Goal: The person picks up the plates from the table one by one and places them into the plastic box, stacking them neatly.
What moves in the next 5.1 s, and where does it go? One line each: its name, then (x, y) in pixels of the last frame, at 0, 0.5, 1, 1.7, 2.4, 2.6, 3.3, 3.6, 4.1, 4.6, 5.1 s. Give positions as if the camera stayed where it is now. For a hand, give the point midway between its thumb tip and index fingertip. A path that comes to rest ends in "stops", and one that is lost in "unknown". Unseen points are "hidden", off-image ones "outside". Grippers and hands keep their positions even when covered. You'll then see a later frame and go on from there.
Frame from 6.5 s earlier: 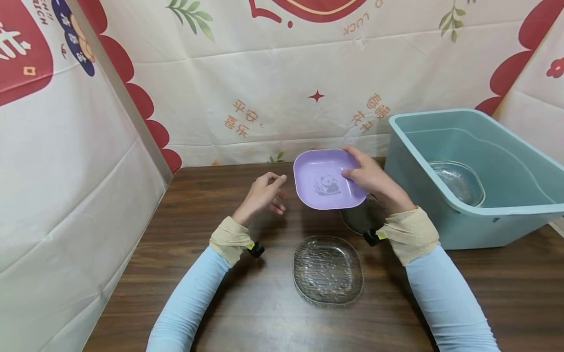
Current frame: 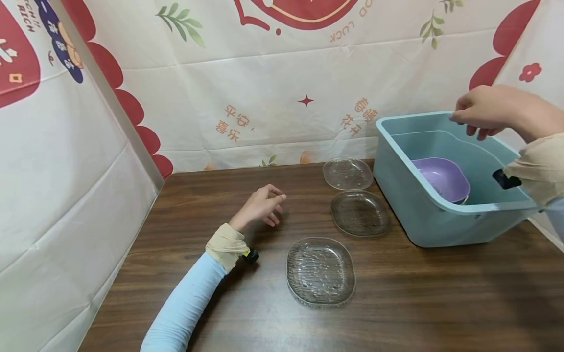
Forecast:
smoky textured transparent plate: (321, 271) (321, 271) (321, 271) (321, 271) (321, 271) (321, 271) (321, 272) (320, 271) (319, 256) (321, 238) (317, 213)
left hand: (294, 195) (292, 193) (292, 194) (288, 187) (308, 224) (313, 233) (312, 247) (312, 247) (312, 233) (308, 221) (300, 206)

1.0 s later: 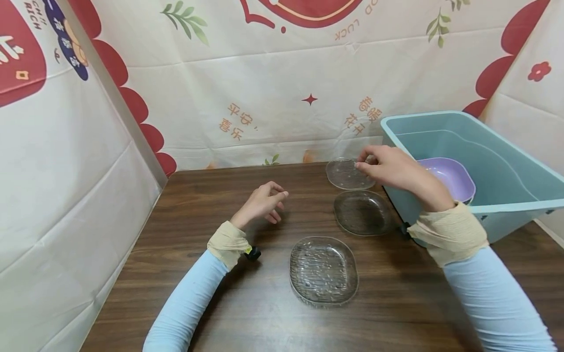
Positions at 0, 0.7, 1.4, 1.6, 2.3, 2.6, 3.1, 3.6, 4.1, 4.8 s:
smoky textured transparent plate: (323, 270) (323, 270) (323, 270) (323, 270) (324, 271) (323, 270) (322, 255) (324, 237) (320, 212) (310, 192)
left hand: (295, 193) (291, 186) (311, 223) (316, 232) (315, 247) (316, 246) (315, 233) (312, 220) (304, 206) (294, 191)
right hand: (364, 166) (348, 176) (349, 177) (349, 178) (349, 180) (350, 179) (349, 181) (350, 180) (347, 175) (336, 173)

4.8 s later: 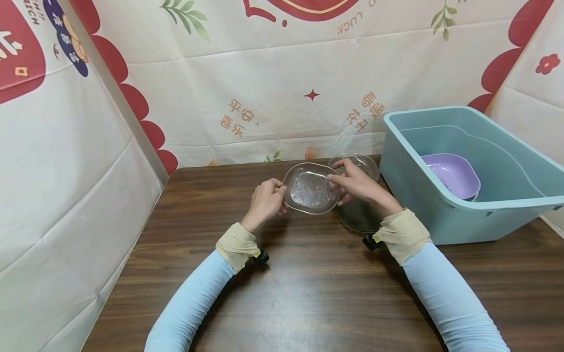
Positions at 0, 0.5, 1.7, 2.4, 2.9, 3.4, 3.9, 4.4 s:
smoky textured transparent plate: (312, 189) (310, 186) (313, 183) (318, 179) (328, 171) (339, 163) (351, 154) (364, 142)
right hand: (339, 170) (336, 175) (340, 170) (345, 165) (355, 156) (367, 145) (381, 139) (394, 126)

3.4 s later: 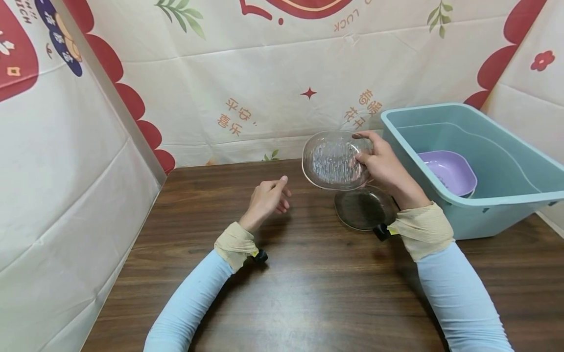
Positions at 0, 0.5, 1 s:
smoky textured transparent plate: (337, 161) (348, 153) (361, 140)
right hand: (364, 143) (378, 137) (392, 124)

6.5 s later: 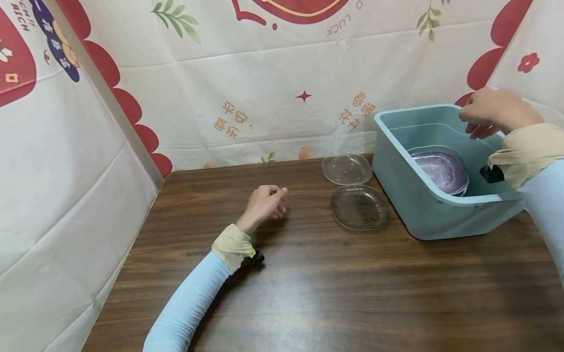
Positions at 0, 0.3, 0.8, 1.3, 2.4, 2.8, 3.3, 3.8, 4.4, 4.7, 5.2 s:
left hand: (296, 195) (296, 195) (295, 194) (295, 194) (293, 190) (292, 190) (294, 190) (306, 182) (332, 174) (335, 176) (336, 178)

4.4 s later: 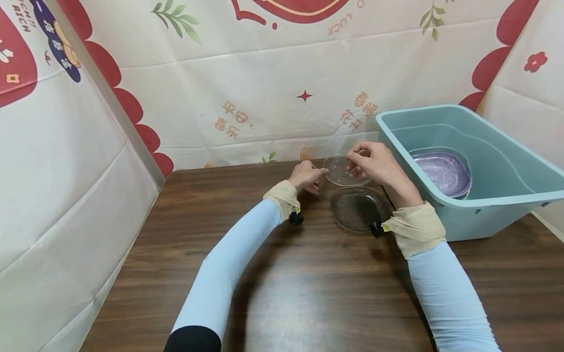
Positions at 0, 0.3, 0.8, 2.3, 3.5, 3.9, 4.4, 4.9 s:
clear textured plate: (346, 170) (346, 170) (344, 170) (331, 172) (317, 179) (311, 181) stops
left hand: (333, 174) (336, 177) (337, 179) (321, 175) (302, 180) (297, 183) stops

